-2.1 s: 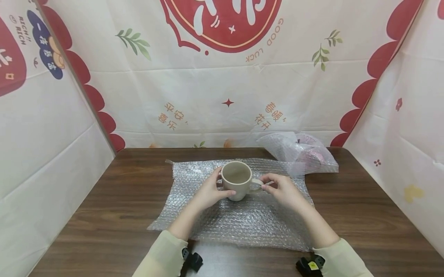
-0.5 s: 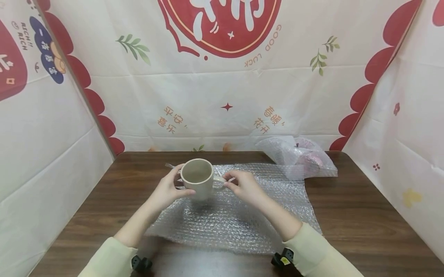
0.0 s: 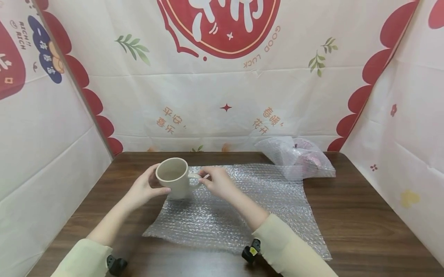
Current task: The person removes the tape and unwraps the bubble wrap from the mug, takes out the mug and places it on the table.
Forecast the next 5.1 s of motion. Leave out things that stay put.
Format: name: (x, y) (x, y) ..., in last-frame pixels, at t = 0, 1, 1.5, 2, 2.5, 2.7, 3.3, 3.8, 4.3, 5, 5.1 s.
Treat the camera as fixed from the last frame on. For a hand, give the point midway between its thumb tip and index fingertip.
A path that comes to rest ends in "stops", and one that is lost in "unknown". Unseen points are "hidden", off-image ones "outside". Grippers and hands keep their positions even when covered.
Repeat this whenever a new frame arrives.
beige mug: (173, 178) (152, 178) stops
left hand: (175, 178) (153, 176) (153, 176) (152, 175) (151, 175) (151, 174) (149, 170) (155, 161) (173, 153) (216, 155) (221, 155)
right hand: (205, 180) (180, 177) (180, 177) (179, 178) (179, 178) (179, 178) (182, 177) (193, 176) (217, 168) (260, 153) (267, 151)

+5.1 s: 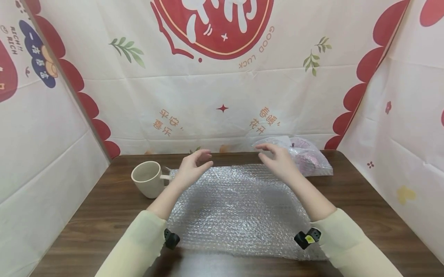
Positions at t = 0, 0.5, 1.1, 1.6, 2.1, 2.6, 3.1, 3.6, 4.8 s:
pink cartoon mug: (301, 158) (301, 158) (301, 158) (301, 158) (301, 158) (299, 159) (300, 158) (300, 156) (302, 143)
bubble wrap sheet: (293, 153) (293, 153) (293, 153) (293, 153) (293, 153) (292, 156) (294, 155) (294, 153) (294, 141)
left hand: (218, 157) (237, 156) (252, 154) (262, 151) (272, 148) (283, 150) (290, 153) (290, 153) (293, 141)
right hand: (265, 151) (295, 144) (324, 144) (328, 149) (326, 152) (324, 156) (321, 157) (320, 159) (324, 148)

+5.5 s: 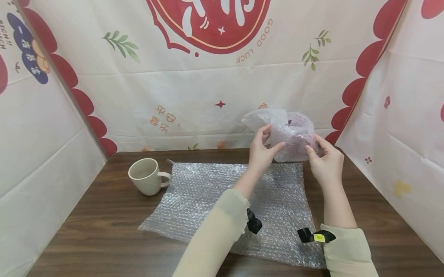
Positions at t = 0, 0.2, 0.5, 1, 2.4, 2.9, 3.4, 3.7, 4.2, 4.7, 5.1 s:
pink cartoon mug: (294, 135) (290, 135) (283, 137) (271, 142) (246, 168) (243, 171) (243, 174) stops
bubble wrap sheet: (286, 134) (282, 133) (275, 135) (262, 140) (239, 166) (236, 170) (236, 173) stops
left hand: (286, 134) (281, 134) (274, 135) (262, 141) (241, 169) (237, 173) (237, 175) (237, 175) (234, 173) stops
right hand: (318, 141) (315, 140) (308, 141) (296, 146) (271, 169) (267, 173) (267, 176) (267, 175) (268, 169) (255, 165) (244, 167)

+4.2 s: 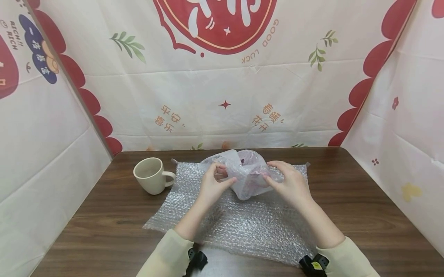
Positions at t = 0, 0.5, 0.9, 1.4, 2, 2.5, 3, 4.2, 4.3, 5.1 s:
right hand: (272, 170) (260, 166) (249, 168) (248, 169) (248, 170) (249, 170) (253, 163) (258, 156) (257, 157) (270, 157)

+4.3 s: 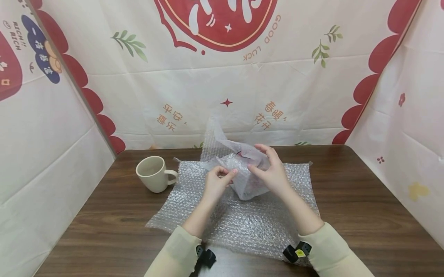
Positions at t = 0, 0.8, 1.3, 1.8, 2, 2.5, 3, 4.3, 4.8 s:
bubble wrap sheet: (241, 170) (242, 170) (242, 171) (241, 171) (242, 171) (242, 174) (241, 178) (243, 195) (243, 197)
left hand: (240, 172) (237, 172) (231, 161) (232, 167) (231, 171) (225, 177) (215, 185) (203, 192) (205, 195)
right hand: (259, 155) (272, 155) (272, 161) (272, 163) (275, 162) (281, 162) (289, 167) (299, 189) (293, 211)

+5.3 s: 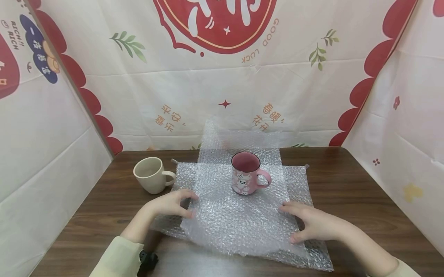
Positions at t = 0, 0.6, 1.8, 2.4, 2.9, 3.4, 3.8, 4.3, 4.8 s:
left hand: (203, 207) (203, 211) (206, 209) (214, 183) (224, 172) (233, 168) (240, 168) (244, 167) (246, 167)
right hand: (291, 223) (291, 223) (291, 220) (286, 193) (281, 177) (279, 171) (275, 172) (274, 175) (273, 177)

